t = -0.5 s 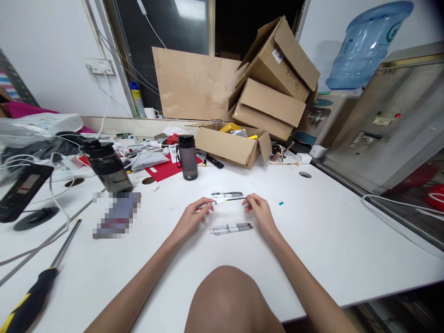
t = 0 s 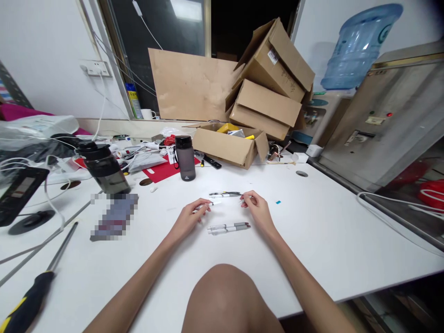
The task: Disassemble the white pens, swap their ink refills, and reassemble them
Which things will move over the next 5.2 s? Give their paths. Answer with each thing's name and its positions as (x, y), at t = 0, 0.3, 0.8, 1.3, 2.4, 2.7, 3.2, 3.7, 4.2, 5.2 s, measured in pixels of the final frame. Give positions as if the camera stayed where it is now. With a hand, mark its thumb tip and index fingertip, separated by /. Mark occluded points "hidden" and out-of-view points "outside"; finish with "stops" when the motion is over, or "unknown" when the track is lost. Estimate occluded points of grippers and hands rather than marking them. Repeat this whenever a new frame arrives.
thin black ink refill: (232, 194) (233, 193) (235, 192) (240, 191) (233, 194) (231, 193) (231, 194) (232, 192) (241, 191) (237, 192)
right hand: (244, 194)/(243, 200) (243, 195)/(243, 199) (247, 191)/(245, 200) (251, 189)/(248, 201) (246, 192)/(243, 200) (243, 194)/(242, 197) (243, 196)/(242, 195) (244, 194)/(243, 195) (254, 188)/(252, 201) (248, 194)/(248, 193)

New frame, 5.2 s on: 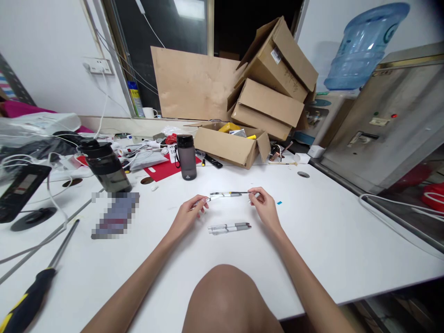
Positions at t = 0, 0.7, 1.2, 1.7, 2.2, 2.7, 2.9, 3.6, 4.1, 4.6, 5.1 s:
white pen with grey grip: (215, 197) (220, 205) (219, 201) (220, 201) (223, 205) (224, 208) (224, 207) (224, 207) (225, 210) (215, 208) (224, 212)
thin black ink refill: (238, 192) (232, 203) (232, 199) (231, 200) hidden hidden hidden hidden hidden hidden hidden
left hand: (207, 199)/(210, 203) (213, 207)/(217, 207) (210, 205)/(215, 205) (211, 206)/(216, 205) (214, 208)/(219, 208) (218, 211)/(221, 210) (217, 210)/(221, 210) (217, 209)/(221, 209) (218, 211)/(222, 211) (214, 203)/(219, 203) (224, 214)/(229, 219)
right hand: (250, 194)/(249, 193) (237, 202)/(236, 207) (249, 193)/(246, 192) (242, 198)/(241, 197) (234, 206)/(235, 202) (234, 205)/(233, 204) (236, 202)/(232, 204) (237, 204)/(233, 202) (236, 204)/(231, 207) (229, 211)/(224, 210) (232, 204)/(228, 206)

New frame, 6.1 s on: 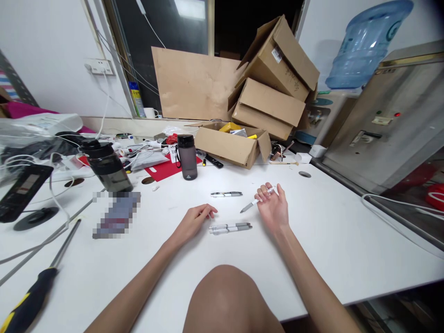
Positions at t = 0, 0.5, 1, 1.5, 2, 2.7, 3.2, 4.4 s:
white pen with grey grip: (256, 201) (257, 199) (257, 199) (229, 201) (225, 213) (226, 202) (226, 221) (227, 223)
left hand: (212, 206)/(218, 214) (212, 207)/(218, 215) (212, 207)/(218, 216) (217, 209)/(221, 205) (220, 210)/(222, 212) (212, 202)/(213, 203) (215, 219)/(215, 222) (215, 221)/(215, 226)
right hand: (273, 184)/(271, 191) (273, 185)/(272, 189) (273, 185)/(272, 188) (238, 200)/(237, 194) (235, 205)/(230, 210) (240, 202)/(239, 203) (240, 218)/(239, 220) (241, 219)/(239, 221)

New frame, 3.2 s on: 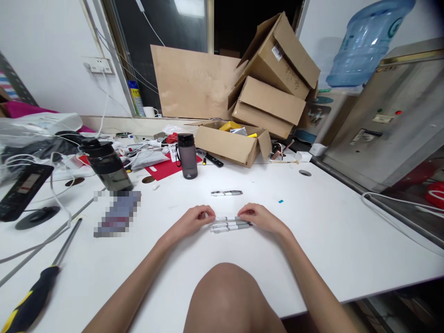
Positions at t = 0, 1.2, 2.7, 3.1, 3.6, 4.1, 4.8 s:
white pen with grey grip: (227, 194) (227, 194) (227, 194) (227, 194) (226, 197) (224, 206) (226, 207)
left hand: (215, 217)/(215, 221) (216, 220)/(215, 225) (208, 194)/(209, 196) (209, 194)/(210, 195) (214, 203)/(214, 197) (217, 207)/(220, 204) (215, 204)/(213, 217)
right hand: (241, 216)/(240, 219) (242, 217)/(239, 220) (245, 202)/(244, 193) (245, 201)/(244, 192) (241, 202)/(239, 201) (236, 208)/(234, 210) (236, 206)/(233, 209)

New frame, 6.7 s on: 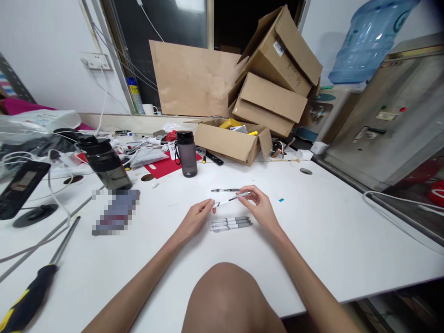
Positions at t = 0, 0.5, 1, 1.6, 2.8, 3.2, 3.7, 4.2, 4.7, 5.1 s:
thin black ink refill: (233, 199) (234, 198) (234, 198) (237, 195) (242, 189) (237, 192) (234, 193) (234, 192) (241, 193) (238, 190)
right hand: (240, 197)/(240, 192) (246, 191)/(247, 187) (247, 191)/(245, 195) (248, 190)/(246, 200) (253, 188)/(249, 197) (249, 189)/(246, 200) (247, 191)/(244, 197) (246, 192)/(243, 197) (253, 188)/(251, 201) (250, 190)/(248, 196)

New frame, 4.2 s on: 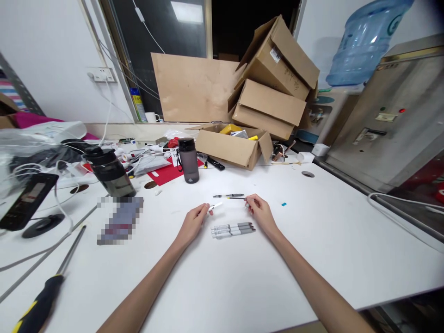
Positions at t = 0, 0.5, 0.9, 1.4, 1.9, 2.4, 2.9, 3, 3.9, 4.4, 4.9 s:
thin black ink refill: (236, 198) (243, 198) (240, 195) (239, 197) (237, 197) (244, 192) (246, 195) (246, 194) (241, 194) stops
right hand: (247, 197)/(245, 202) (254, 193)/(253, 206) (251, 196)/(249, 202) (252, 198)/(249, 198) (250, 198)/(247, 198) (256, 193)/(254, 199) (259, 191)/(255, 202) (259, 190)/(255, 203) (254, 195)/(251, 195) stops

